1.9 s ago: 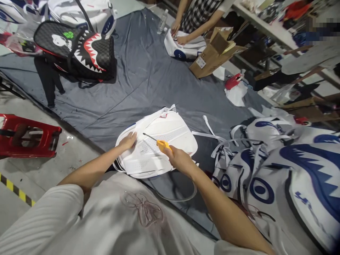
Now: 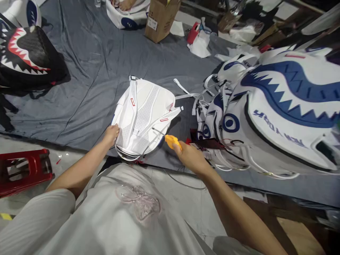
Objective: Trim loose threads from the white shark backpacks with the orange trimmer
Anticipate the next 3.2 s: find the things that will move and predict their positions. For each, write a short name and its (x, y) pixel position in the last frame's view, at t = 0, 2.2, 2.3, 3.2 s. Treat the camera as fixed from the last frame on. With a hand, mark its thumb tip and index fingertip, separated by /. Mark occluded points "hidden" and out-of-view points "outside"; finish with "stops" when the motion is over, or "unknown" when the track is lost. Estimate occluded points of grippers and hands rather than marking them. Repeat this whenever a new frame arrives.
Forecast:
orange trimmer tool with metal nozzle: (172, 142) (167, 159) (164, 158) (146, 152)
left hand: (117, 124)/(119, 125) (125, 124)/(136, 125) (128, 126)/(137, 127) (132, 134)/(131, 132)
right hand: (174, 144)/(176, 148) (168, 163)/(168, 166) unknown

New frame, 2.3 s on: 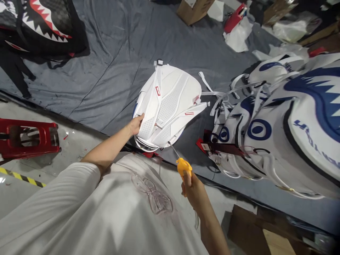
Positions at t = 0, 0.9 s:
orange trimmer tool with metal nozzle: (176, 152) (160, 142)
left hand: (144, 113)/(153, 116) (147, 122)/(146, 120)

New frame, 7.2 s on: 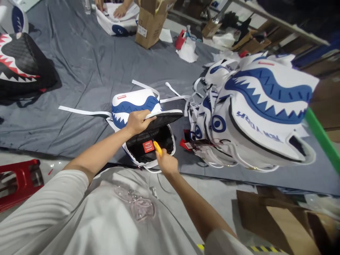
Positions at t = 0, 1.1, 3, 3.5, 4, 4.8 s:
white shark backpack: (142, 126) (140, 122) hidden hidden (126, 110) (128, 110)
orange trimmer tool with metal nozzle: (157, 148) (141, 147) (155, 170) (150, 172) (151, 180) (183, 212)
right hand: (156, 154)/(160, 155) (144, 148)/(149, 147) (153, 172)/(152, 177) (150, 174)/(148, 181) (147, 185)/(147, 183) (180, 209)/(176, 206)

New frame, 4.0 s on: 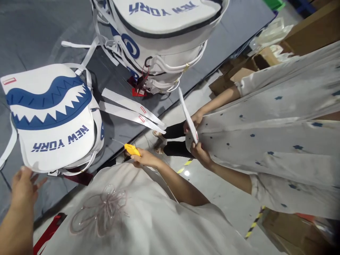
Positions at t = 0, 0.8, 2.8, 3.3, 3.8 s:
white shark backpack: (53, 119) (54, 118) (57, 91) stops
orange trimmer tool with metal nozzle: (132, 150) (171, 145) hidden hidden hidden
left hand: (31, 168)/(33, 163) (48, 161)/(49, 153) (38, 145)/(33, 141) (2, 219)/(7, 215) outside
right hand: (131, 157)/(132, 155) (167, 147)/(165, 146) outside unknown

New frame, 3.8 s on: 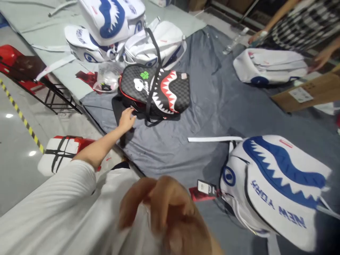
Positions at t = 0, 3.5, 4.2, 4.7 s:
black checkered shark backpack: (154, 91) (154, 91) (159, 94) (165, 95)
small green tool: hidden (104, 121) (122, 160) (124, 157)
left hand: (135, 118)/(135, 111) (102, 121)/(110, 118) (143, 118)/(150, 110) (153, 122)/(155, 113)

